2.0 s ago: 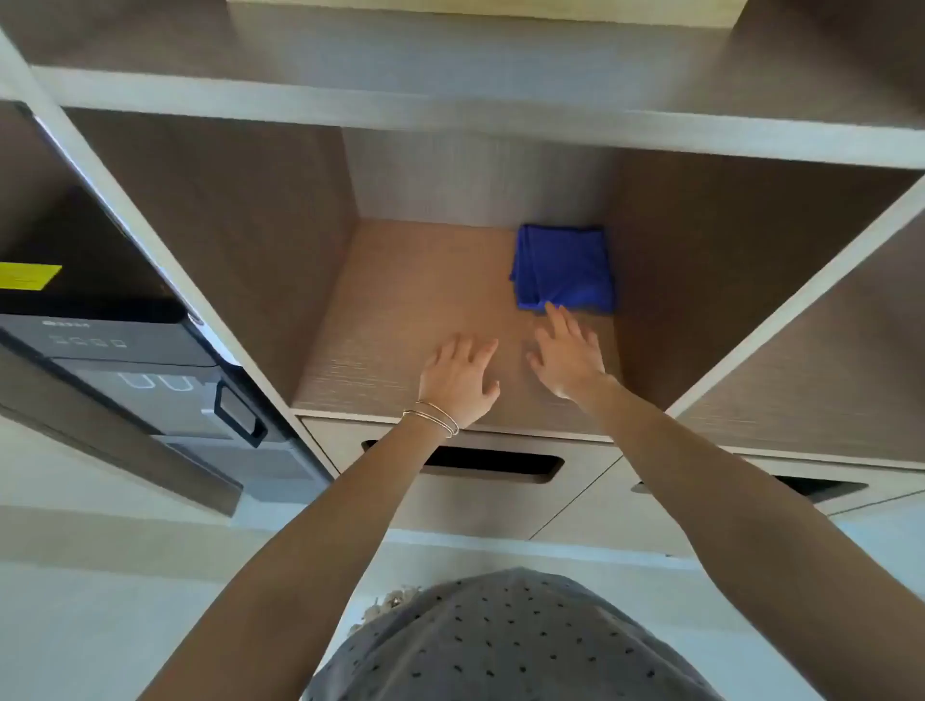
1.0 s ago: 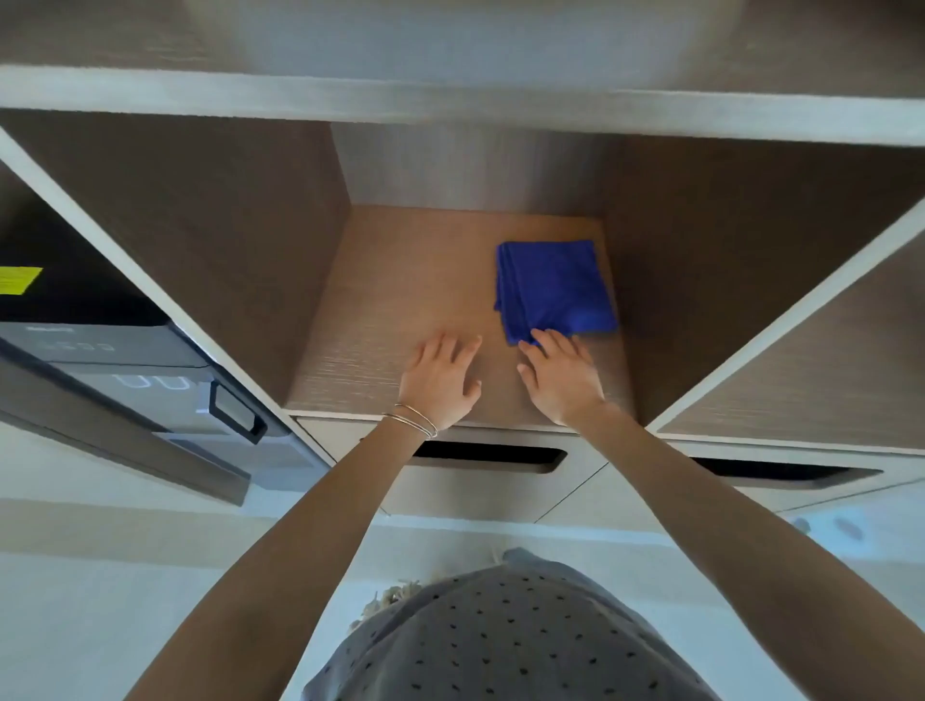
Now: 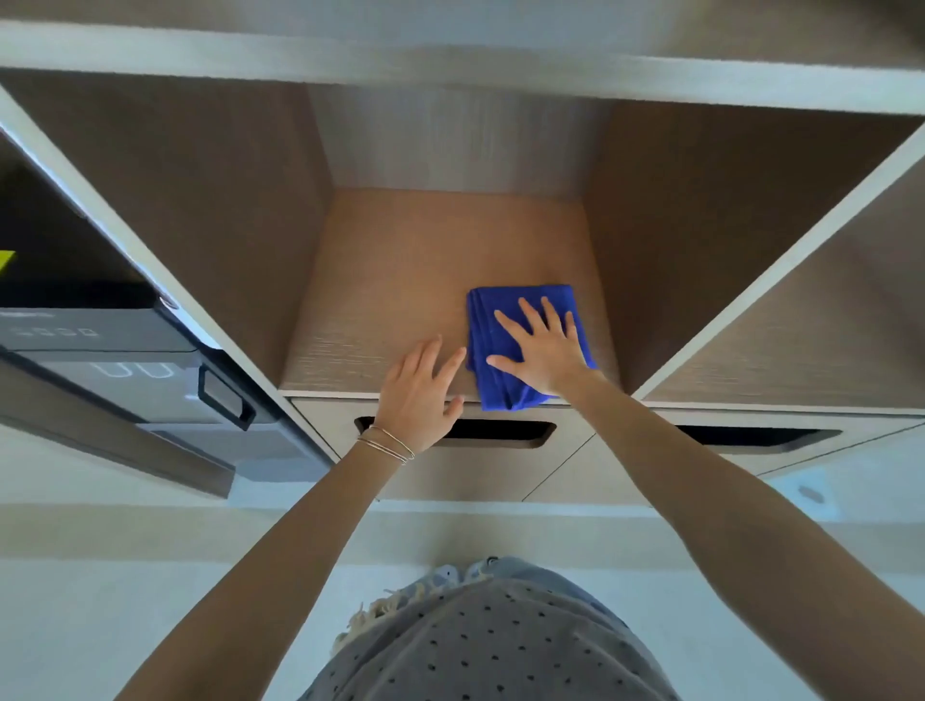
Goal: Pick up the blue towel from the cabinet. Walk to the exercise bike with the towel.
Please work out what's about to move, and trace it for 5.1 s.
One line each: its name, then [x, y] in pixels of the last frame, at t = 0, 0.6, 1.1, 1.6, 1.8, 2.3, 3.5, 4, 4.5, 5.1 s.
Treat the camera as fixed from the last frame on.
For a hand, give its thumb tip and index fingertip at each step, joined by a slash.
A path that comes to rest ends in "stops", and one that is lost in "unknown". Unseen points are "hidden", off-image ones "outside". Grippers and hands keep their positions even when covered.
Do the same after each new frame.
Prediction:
blue towel: [526, 344] [528, 359] [516, 368] [464, 385] [455, 390] [465, 374] [309, 520] outside outside hidden
left hand: [458, 393]/[457, 347] [444, 411]/[439, 368] [433, 442]/[417, 394] [394, 508]/[365, 465] [386, 509]/[356, 465] [441, 414]/[429, 368] [314, 577]/[277, 547] outside outside unknown
right hand: [489, 357]/[499, 311] [493, 371]/[502, 349] [493, 394]/[484, 357] [460, 419]/[425, 380] [478, 408]/[442, 376] [479, 399]/[458, 360] [342, 493]/[293, 495] outside outside outside

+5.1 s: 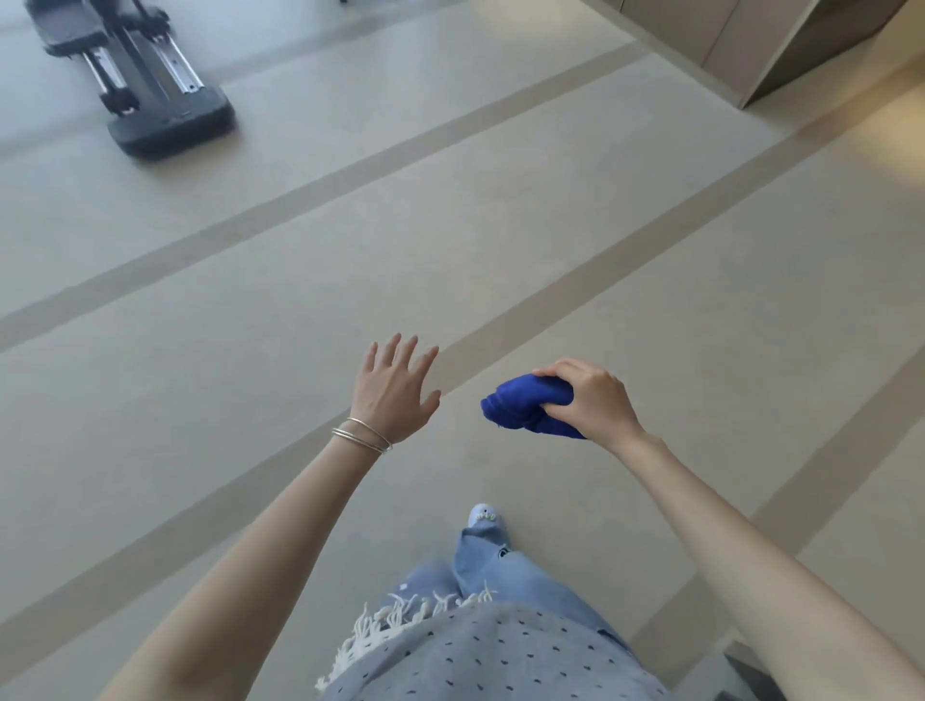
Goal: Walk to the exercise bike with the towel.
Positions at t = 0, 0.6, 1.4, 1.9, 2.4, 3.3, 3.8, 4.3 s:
blue towel: [532, 405] [506, 296] [441, 139] [450, 42] outside outside outside outside
left hand: [435, 389]/[430, 344] [430, 289]/[424, 249] [384, 141]/[378, 113] [407, 50]/[398, 26] outside outside outside outside
right hand: [551, 402]/[535, 379] [521, 292]/[506, 274] [452, 133]/[443, 120] [459, 36]/[450, 25] outside outside outside outside

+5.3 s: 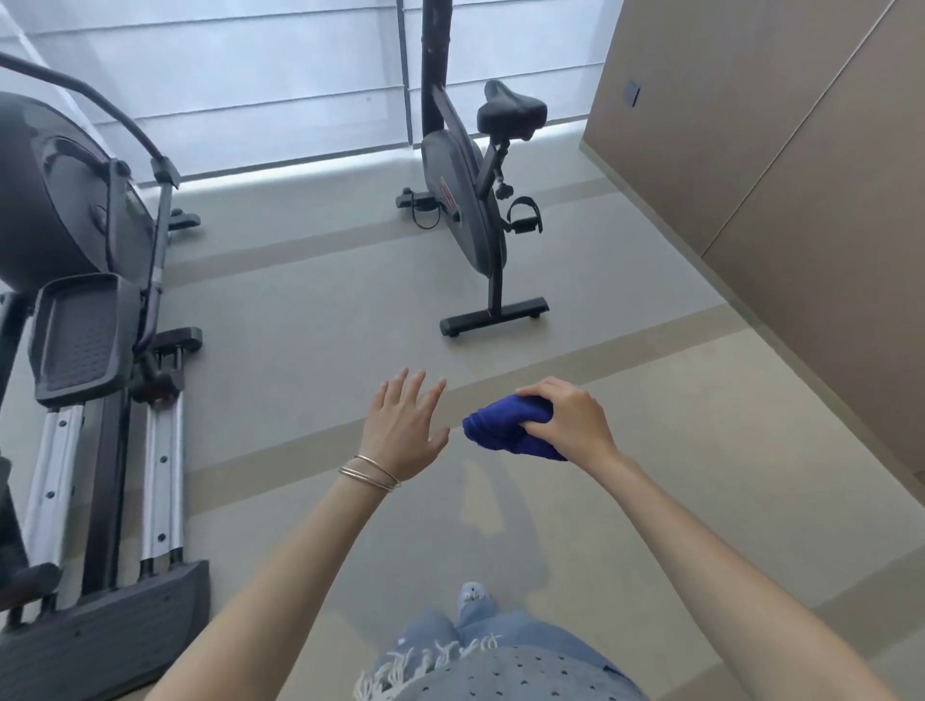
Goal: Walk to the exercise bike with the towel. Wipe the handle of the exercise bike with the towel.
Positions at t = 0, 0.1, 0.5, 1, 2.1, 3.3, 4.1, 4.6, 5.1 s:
blue towel: [513, 426] [511, 399] [475, 303] [431, 209] [422, 3] outside outside outside outside
left hand: [447, 423]/[438, 374] [449, 399]/[441, 353] [423, 300]/[419, 264] [390, 205]/[391, 177] [387, 18]/outside outside outside outside outside
right hand: [526, 420]/[516, 398] [523, 394]/[513, 374] [485, 297]/[478, 283] [440, 204]/[435, 191] outside outside outside outside outside

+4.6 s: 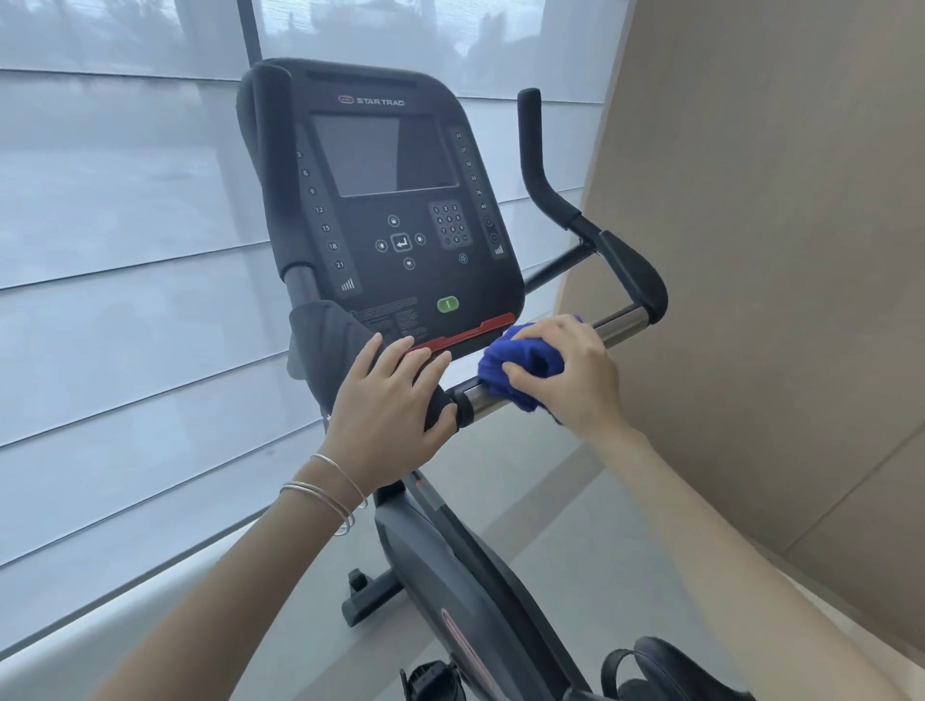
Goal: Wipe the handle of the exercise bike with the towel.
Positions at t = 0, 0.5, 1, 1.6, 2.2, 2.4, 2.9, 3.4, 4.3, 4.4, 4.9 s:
blue towel: [523, 366] [542, 394] [506, 433] [504, 430] [467, 360] [497, 350] [511, 352] [495, 368] [477, 441] [499, 432] [556, 407]
left hand: [448, 402]/[434, 365] [451, 401]/[434, 368] [449, 400]/[436, 373] [448, 401]/[434, 377] [447, 403]/[414, 350] [446, 405]/[416, 362] [447, 403]/[414, 375] [444, 399]/[416, 373] [447, 404]/[414, 382] stops
right hand: [509, 364]/[518, 339] [522, 391]/[539, 379] [490, 432]/[513, 413] [490, 434]/[514, 406] [450, 353]/[445, 339] [482, 340]/[485, 338] [494, 341]/[504, 348] [501, 368]/[508, 358] [448, 445]/[471, 427] [467, 431]/[490, 413] [535, 401]/[557, 395]

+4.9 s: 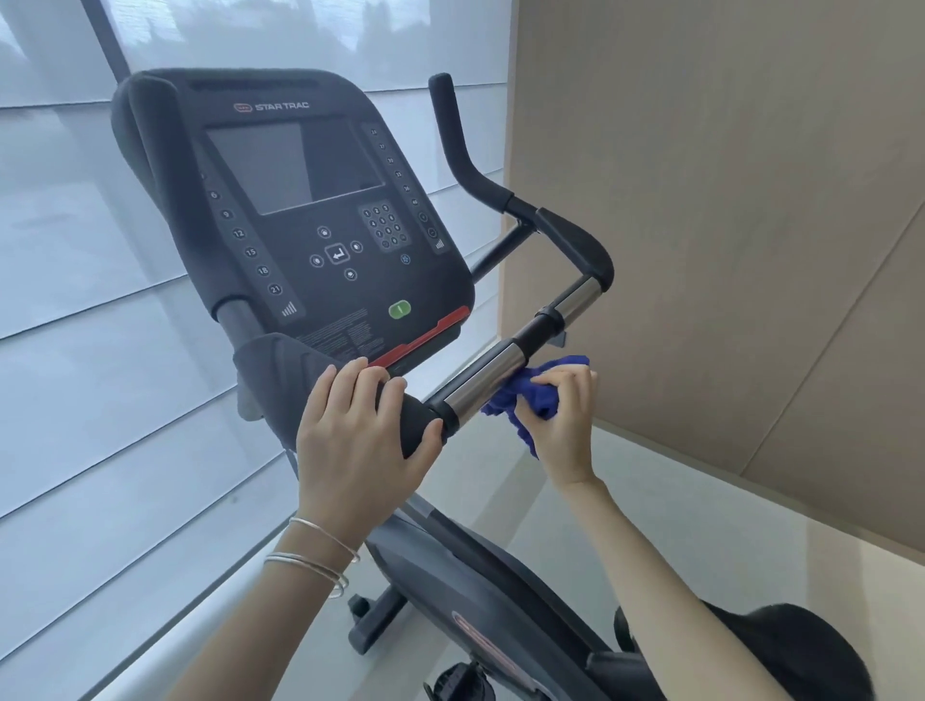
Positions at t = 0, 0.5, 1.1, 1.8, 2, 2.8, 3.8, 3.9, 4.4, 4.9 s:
blue towel: [536, 395] [600, 331] [560, 298] [570, 297] [569, 303] [582, 361] [597, 333] [590, 336] [630, 263] [569, 303]
left hand: [433, 416]/[395, 403] [509, 390]/[477, 371] [530, 353]/[507, 345] [529, 358]/[510, 317] [527, 358]/[509, 318] [523, 359]/[511, 316] [518, 360]/[509, 318] stops
right hand: [514, 393]/[535, 382] [606, 319]/[614, 310] [546, 299]/[553, 285] [560, 284]/[566, 279] [558, 298]/[563, 290] [587, 363]/[576, 356] [588, 329]/[592, 317] [584, 333]/[586, 323] [626, 254]/[630, 243] [545, 275]/[548, 283]

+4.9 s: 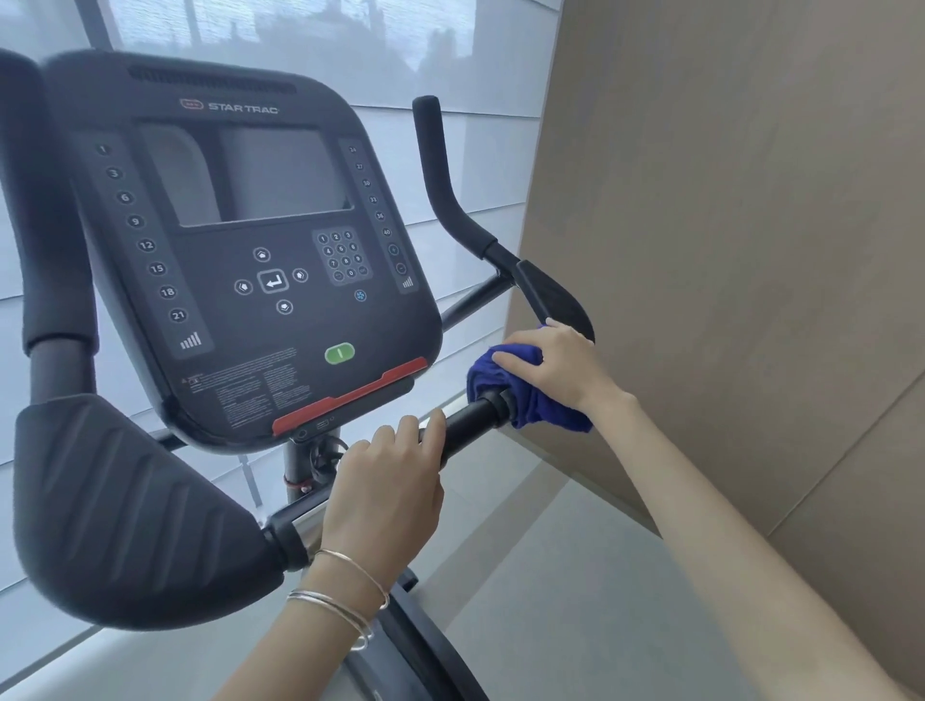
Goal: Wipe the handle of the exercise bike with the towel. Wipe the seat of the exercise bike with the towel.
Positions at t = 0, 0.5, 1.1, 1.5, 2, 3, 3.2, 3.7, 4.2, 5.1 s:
blue towel: [523, 386] [502, 395] outside outside outside outside outside outside outside outside
left hand: [430, 454]/[431, 400] [440, 457]/[445, 388] outside outside outside outside outside outside outside outside
right hand: [498, 348]/[503, 356] [492, 365]/[499, 369] outside outside outside outside outside outside outside outside

